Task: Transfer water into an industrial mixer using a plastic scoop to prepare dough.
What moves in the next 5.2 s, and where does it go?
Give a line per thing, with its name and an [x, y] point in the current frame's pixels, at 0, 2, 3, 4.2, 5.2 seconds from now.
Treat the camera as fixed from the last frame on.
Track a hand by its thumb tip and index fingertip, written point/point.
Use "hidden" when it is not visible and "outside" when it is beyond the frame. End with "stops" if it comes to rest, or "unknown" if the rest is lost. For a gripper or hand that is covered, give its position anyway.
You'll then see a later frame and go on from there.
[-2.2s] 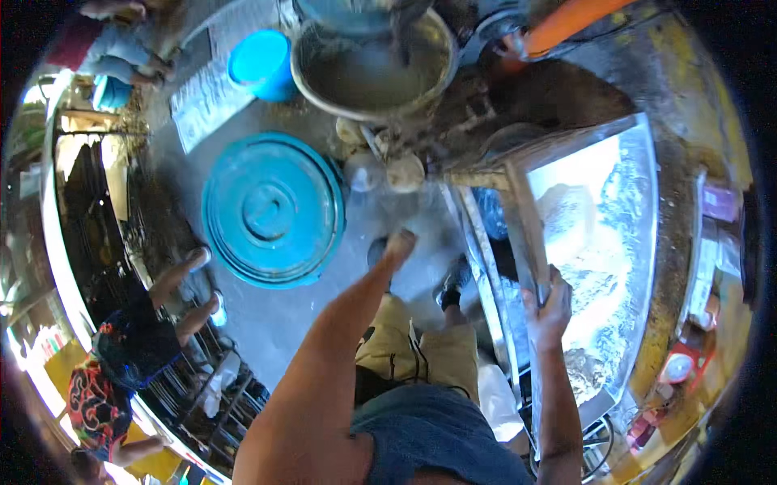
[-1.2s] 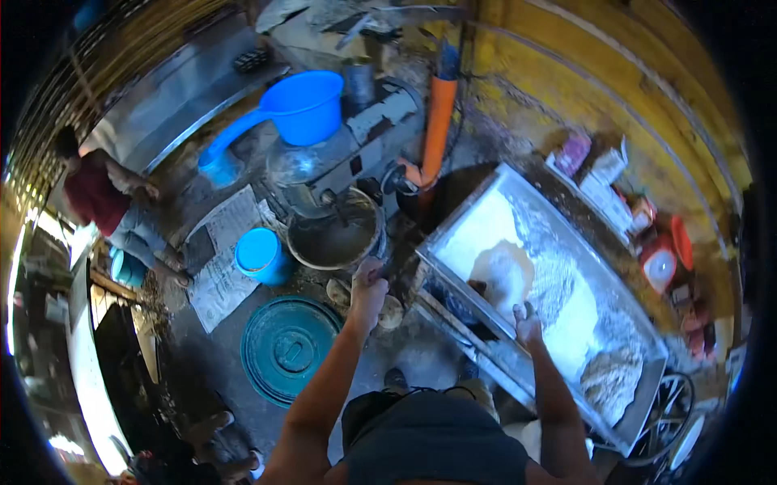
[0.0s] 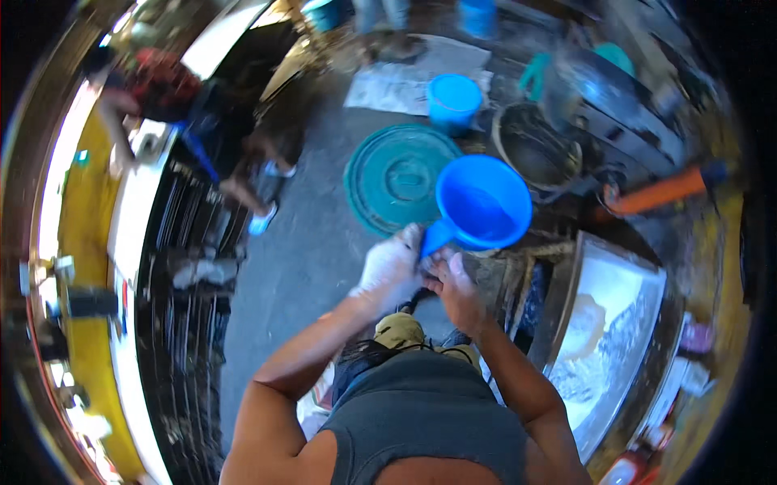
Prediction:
blue plastic water scoop: [477, 206] [438, 134] [447, 98] [653, 87] [667, 86]
left hand: [424, 258]/[417, 234] [290, 110]/[288, 114] [451, 40]/[448, 42] [701, 111]/[710, 118] [698, 102]/[706, 114]
right hand: [440, 263]/[429, 251] [425, 143]/[411, 142] [413, 88]/[413, 89] [640, 71]/[636, 70] [656, 68]/[653, 68]

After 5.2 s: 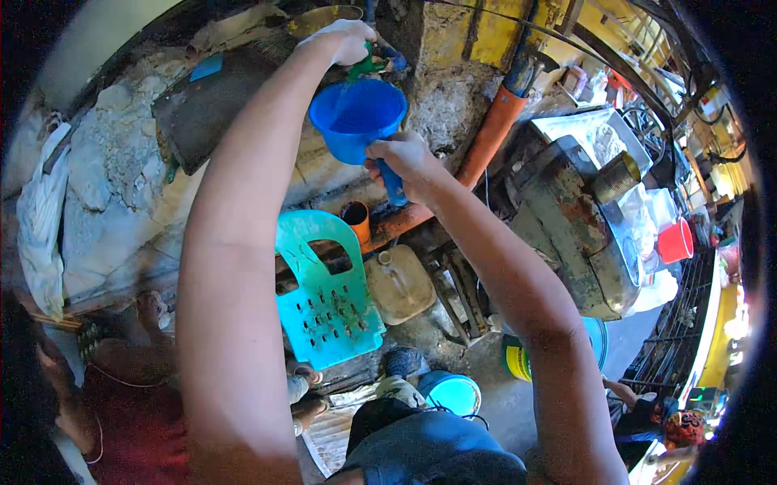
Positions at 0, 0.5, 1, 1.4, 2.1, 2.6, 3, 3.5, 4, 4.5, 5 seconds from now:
blue plastic water scoop: [361, 122] [356, 123] [355, 130] [350, 136] hidden hidden [354, 158] [355, 129] stops
left hand: [360, 47]/[367, 35] [363, 47]/[367, 37] [363, 61]/[363, 48] [339, 36]/[333, 18] [353, 390]/[352, 385] [350, 417]/[349, 416] [346, 408]/[345, 411] [347, 397]/[348, 401] [348, 381]/[348, 381] [346, 362]/[346, 359] [358, 343]/[358, 339]
right hand: [372, 147]/[369, 154] [358, 157]/[357, 161] [364, 150]/[358, 160] [367, 140]/[359, 156] [363, 132]/[358, 143] [357, 131]/[360, 145] [366, 137]/[360, 145] [369, 135]/[364, 142] [370, 141]/[366, 143] stops

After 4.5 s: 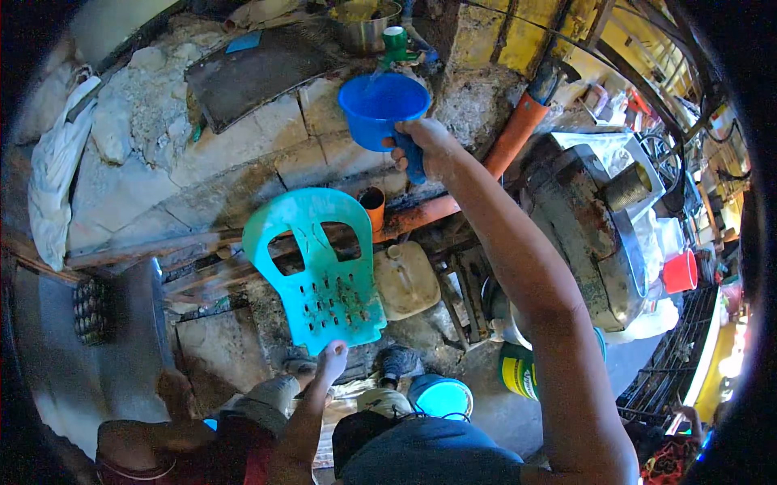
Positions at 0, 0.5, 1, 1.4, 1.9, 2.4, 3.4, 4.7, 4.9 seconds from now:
left hand: [345, 350]/[345, 347] [360, 330]/[361, 326] [363, 329]/[364, 326] [361, 326]/[363, 321] [338, 224]/[339, 214] [362, 44]/[364, 35] [413, 28]/[390, 30] [407, 37]/[388, 41] [415, 39]/[395, 42]

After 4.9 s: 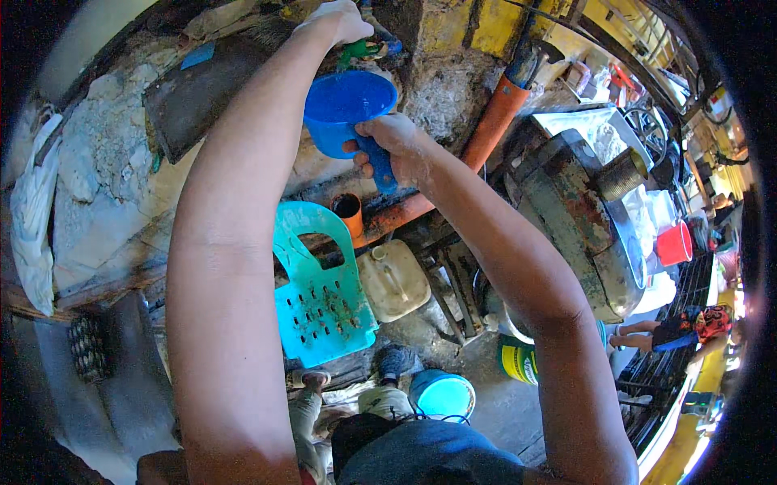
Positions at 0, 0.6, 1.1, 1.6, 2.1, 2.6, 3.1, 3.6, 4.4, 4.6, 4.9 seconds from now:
blue plastic water scoop: [351, 115] [350, 115] [349, 115] [350, 115] [351, 116] [349, 115] [348, 117] [356, 117] [449, 205] [493, 256] [543, 319]
left hand: [371, 29]/[349, 34] [369, 27]/[348, 31] [365, 29]/[345, 35] [369, 28]/[349, 30] [369, 31]/[348, 35] [363, 31]/[345, 37] [359, 33]/[351, 38] [326, 24]/[317, 3] [335, 285]/[328, 258] [392, 295]/[391, 266] [500, 284]/[507, 260]
right hand: [358, 128]/[353, 132] [355, 127]/[349, 131] [354, 129]/[350, 132] [356, 128]/[351, 134] [356, 128]/[351, 134] [354, 128]/[350, 132] [356, 130]/[350, 133] [357, 132]/[355, 137] [472, 248]/[467, 253] [513, 306]/[506, 309] [552, 369]/[543, 368]

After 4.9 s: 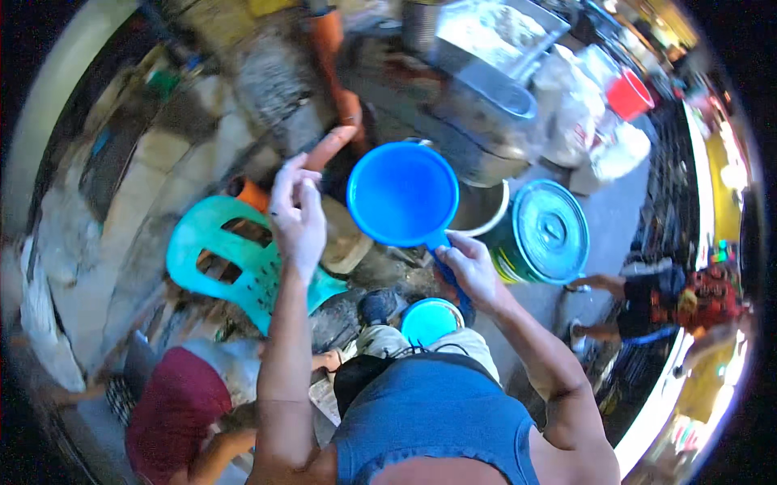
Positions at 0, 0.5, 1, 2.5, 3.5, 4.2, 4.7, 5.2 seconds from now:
blue plastic water scoop: [404, 199] [527, 233] [577, 181] outside [202, 126] [199, 111] [187, 124] [190, 129]
green faucet knob: [159, 81] [159, 81] [159, 81] [159, 81] [195, 61] [148, 86] hidden hidden
left hand: [308, 183]/[306, 159] [491, 90]/[493, 83] [519, 95]/[516, 88] [535, 100]/[528, 93] [185, 66]/[186, 55] [138, 98]/[141, 94] [329, 322]/[328, 322] [347, 353]/[346, 356]
right hand: [446, 250]/[438, 252] [542, 290]/[531, 287] [589, 220]/[581, 223] [594, 126]/[592, 133] [224, 132]/[225, 142] [203, 119]/[205, 126] [194, 120]/[193, 132] [192, 124]/[190, 135]

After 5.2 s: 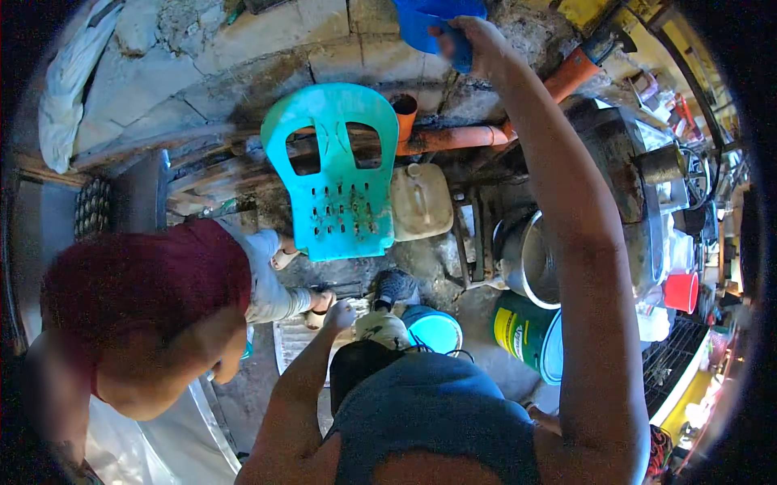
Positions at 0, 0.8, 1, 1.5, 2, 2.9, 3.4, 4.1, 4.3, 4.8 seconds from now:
left hand: [353, 310]/[349, 312] [349, 307]/[346, 308] [352, 307]/[349, 308] [353, 308]/[350, 309] [353, 303]/[350, 303] [354, 302]/[350, 302] [356, 303]/[352, 304] [358, 282]/[355, 282] [354, 288]/[353, 287] [352, 297]/[350, 299]

